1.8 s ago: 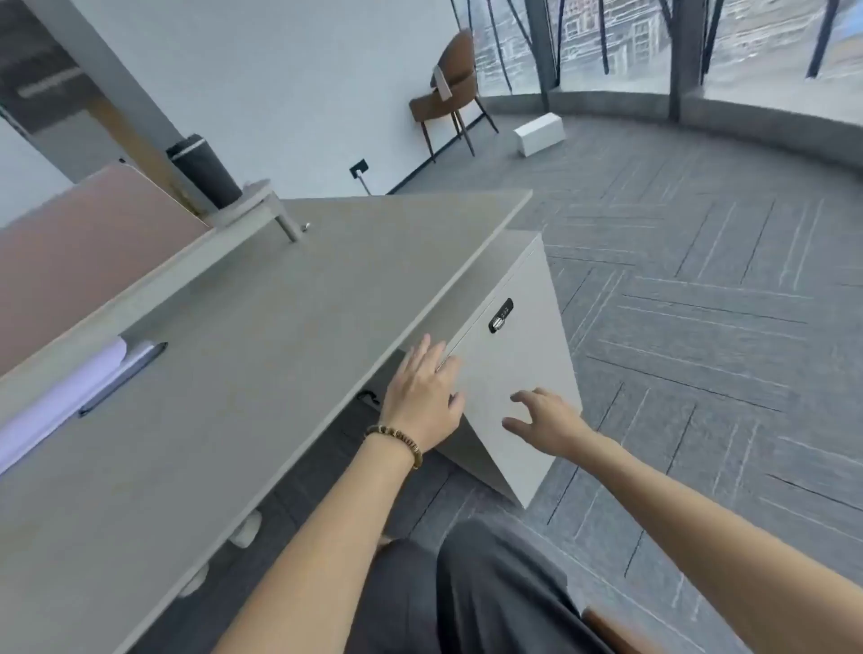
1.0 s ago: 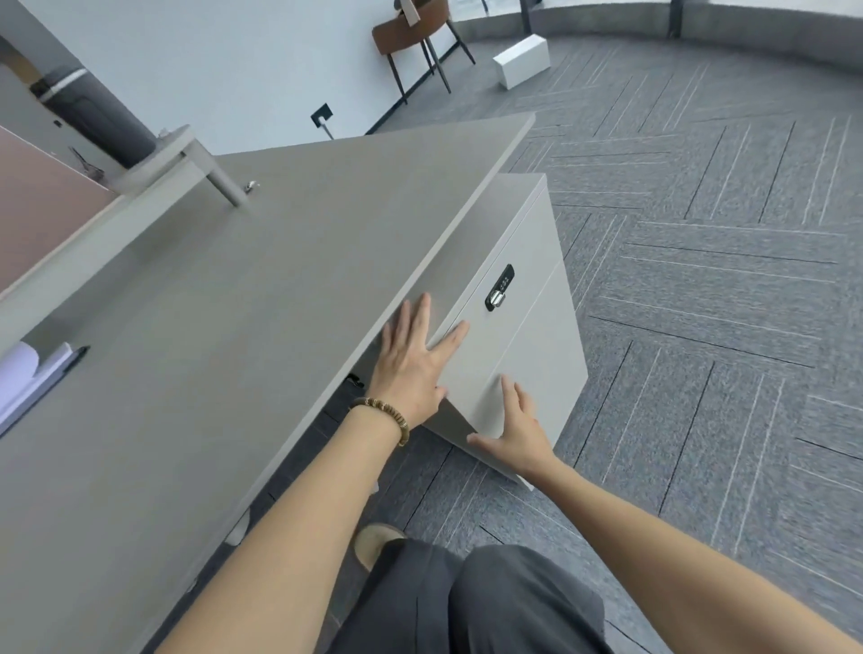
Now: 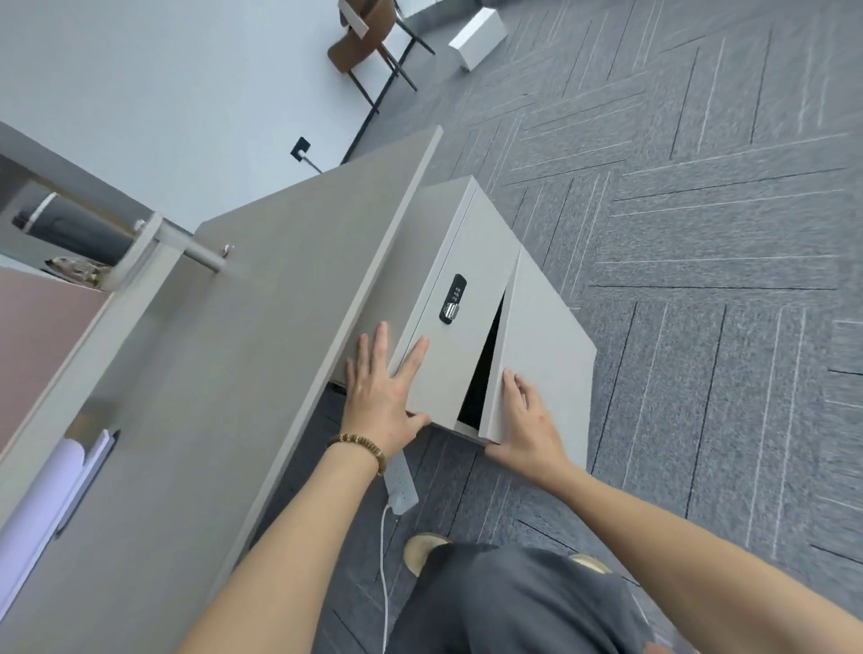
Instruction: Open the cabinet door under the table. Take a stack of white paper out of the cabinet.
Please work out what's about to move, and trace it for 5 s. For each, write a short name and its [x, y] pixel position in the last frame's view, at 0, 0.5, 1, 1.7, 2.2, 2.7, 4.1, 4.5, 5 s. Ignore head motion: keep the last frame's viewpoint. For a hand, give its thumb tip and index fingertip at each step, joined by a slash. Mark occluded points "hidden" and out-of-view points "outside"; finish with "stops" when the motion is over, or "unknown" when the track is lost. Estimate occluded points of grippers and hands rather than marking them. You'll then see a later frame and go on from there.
grey cabinet door: [546, 357] [586, 355] [641, 326] [644, 301] [645, 291] stops
left hand: [428, 412]/[421, 333] [476, 426]/[431, 331] [483, 427]/[437, 329] [479, 419]/[431, 330] [548, 381]/[518, 325] [552, 387]/[522, 373] [555, 428]/[518, 429] [563, 427]/[523, 430] [565, 428]/[526, 438]
right hand: [485, 447]/[509, 370] [591, 441]/[579, 378] [738, 332]/[714, 298] [677, 286]/[712, 224] [633, 295]/[647, 232] [588, 325]/[590, 302] [550, 398]/[556, 369] [551, 385]/[561, 378] [568, 388]/[568, 380]

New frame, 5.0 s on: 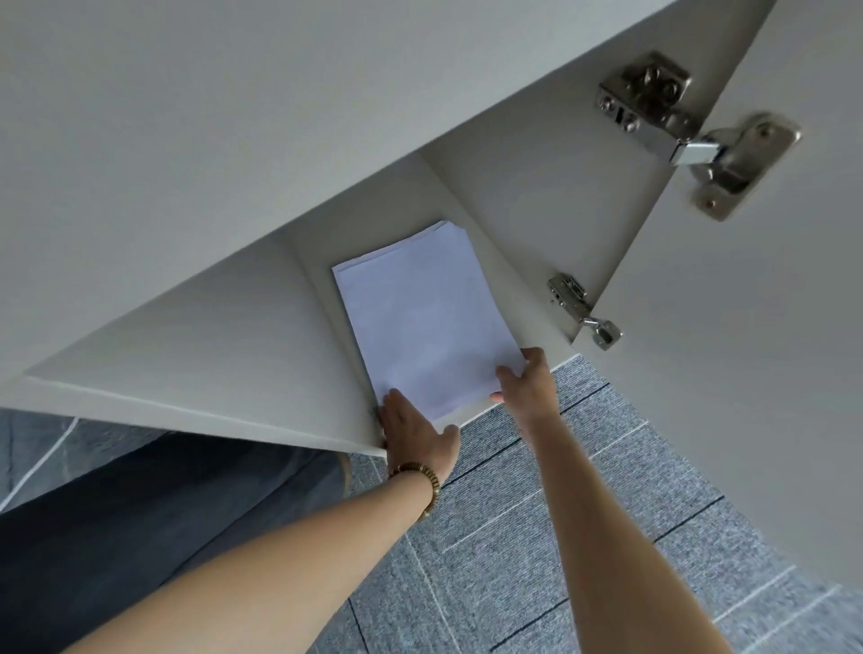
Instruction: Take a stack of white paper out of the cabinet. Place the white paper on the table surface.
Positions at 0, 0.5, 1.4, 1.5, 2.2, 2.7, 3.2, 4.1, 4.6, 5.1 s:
stack of white paper: [427, 321] [468, 397] [475, 438] [479, 472] hidden hidden hidden hidden hidden hidden
left hand: [453, 422]/[389, 389] [445, 473]/[418, 462] [449, 487]/[447, 451] [443, 512]/[445, 471] unknown
right hand: [505, 373]/[515, 359] [551, 471]/[548, 444] [540, 448]/[546, 441] [553, 486]/[559, 474] unknown

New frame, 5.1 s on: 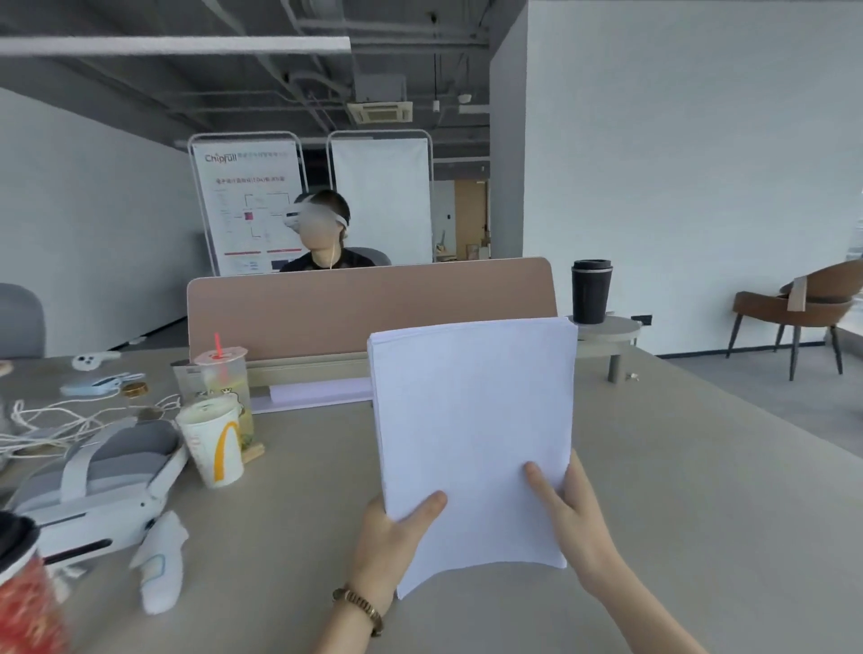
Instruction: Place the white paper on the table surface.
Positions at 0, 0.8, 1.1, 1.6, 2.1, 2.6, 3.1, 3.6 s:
stack of white paper: [473, 448] [469, 439] [477, 446] [606, 487] [697, 475] [690, 442] [696, 425] [697, 421]
left hand: [445, 501]/[438, 488] [447, 516]/[445, 512] [460, 516]/[455, 509] [589, 521]/[566, 494] [688, 487]/[647, 476] [683, 443]/[650, 446] [679, 443]/[672, 440] [689, 438]/[641, 401]
right hand: [528, 462]/[531, 434] [527, 500]/[526, 473] [538, 503]/[535, 483] [683, 517]/[671, 508] [760, 495]/[760, 500] [741, 452]/[756, 461] [748, 437]/[755, 440] [755, 434]/[761, 433]

